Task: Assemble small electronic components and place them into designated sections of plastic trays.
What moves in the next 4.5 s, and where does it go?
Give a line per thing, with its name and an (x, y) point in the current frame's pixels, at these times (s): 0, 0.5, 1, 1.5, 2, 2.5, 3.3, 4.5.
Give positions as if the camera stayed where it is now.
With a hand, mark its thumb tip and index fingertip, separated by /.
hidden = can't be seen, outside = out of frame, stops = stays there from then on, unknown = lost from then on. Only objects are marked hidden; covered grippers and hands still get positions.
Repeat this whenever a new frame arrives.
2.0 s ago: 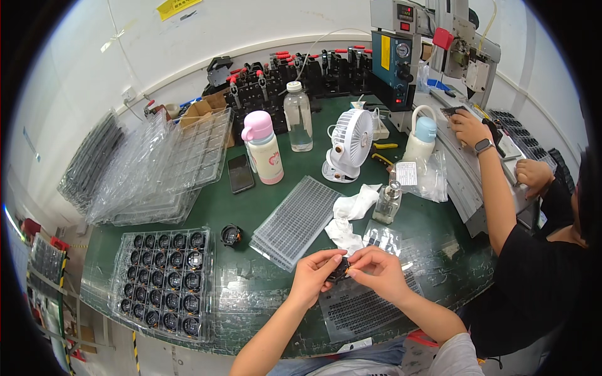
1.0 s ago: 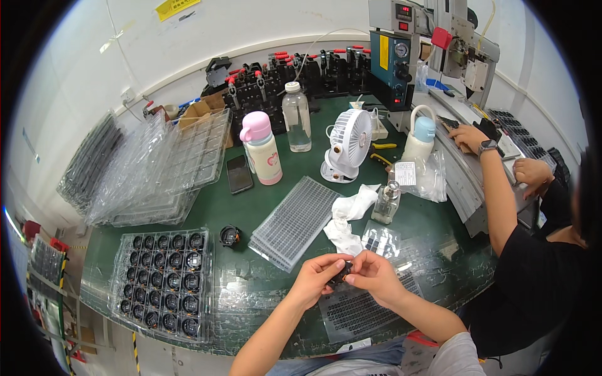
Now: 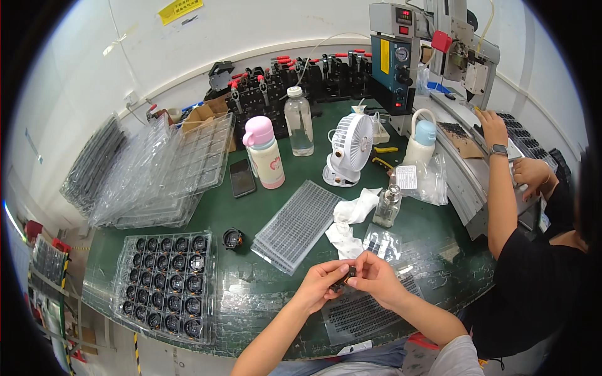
round black component: (342, 279) (221, 238) (214, 240) (208, 242) (202, 244) stops
round black component: (233, 239) (233, 239) (233, 239) (235, 234) (172, 257) (123, 274) (110, 288) hidden
left hand: (345, 265)/(355, 263) (231, 228)/(227, 229) (236, 229)/(226, 219) (236, 247)/(236, 225) (247, 244)/(241, 230) (139, 280)/(137, 260) (121, 290)/(122, 276) (129, 241)/(131, 232)
right hand: (350, 283)/(360, 271) (351, 273)/(356, 262) (352, 275)/(354, 265) (350, 275)/(352, 265) (353, 275)/(355, 265) (364, 257)/(365, 252) (305, 296)/(305, 290) (327, 311)/(328, 307)

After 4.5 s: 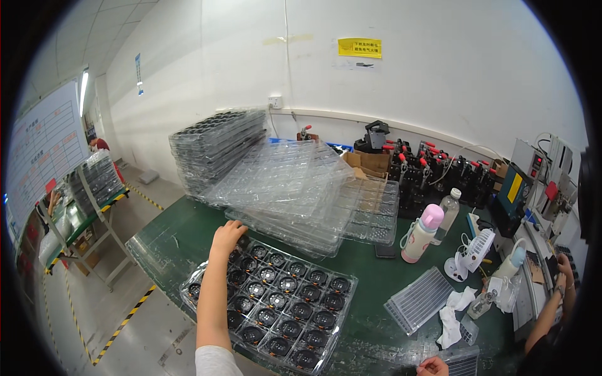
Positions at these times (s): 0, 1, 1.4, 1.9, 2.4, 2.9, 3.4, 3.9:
clear plastic tray: (280, 183) (282, 178) (246, 181) (239, 306) (261, 302) (279, 300) (275, 303) (290, 303)
left hand: (237, 237)/(245, 230) (284, 202)/(283, 188) (273, 206)/(282, 196) (314, 303)/(314, 285) (329, 338)/(317, 319) (330, 343)/(332, 324) (330, 332)/(332, 317) (458, 365)/(462, 342)
right hand: (419, 368)/(421, 365) (421, 373)/(424, 369) (430, 371)/(434, 369) outside/(422, 374) (436, 374)/(439, 372) outside outside (470, 366)/(475, 358)

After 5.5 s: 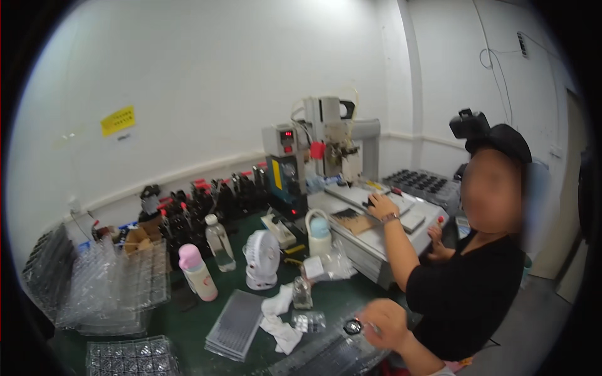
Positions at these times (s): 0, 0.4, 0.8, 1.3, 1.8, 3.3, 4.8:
round black component: (353, 326) (358, 324) (313, 333) (262, 342) (266, 342) (278, 350) (278, 351)
right hand: (374, 337)/(372, 327) (370, 332)/(349, 320) (322, 342)/(312, 322) (310, 372)/(302, 363) (302, 368)/(298, 362) (289, 349)/(286, 347) (289, 352)/(289, 345)

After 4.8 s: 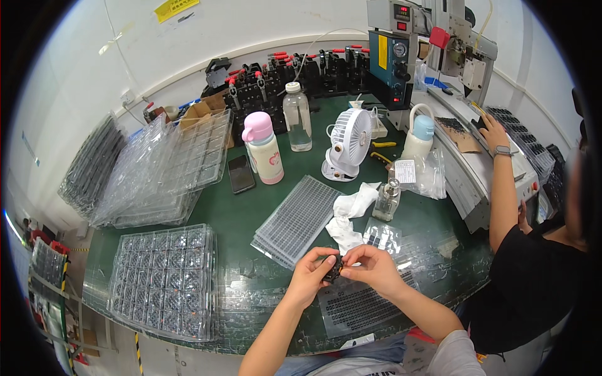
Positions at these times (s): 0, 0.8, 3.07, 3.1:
left hand: (333, 257)/(337, 252) (335, 260)/(340, 254) (278, 168)/(244, 147) (276, 166)/(240, 143)
right hand: (346, 274)/(350, 265) (346, 274)/(347, 264) (338, 272)/(338, 267) (337, 271)/(337, 266)

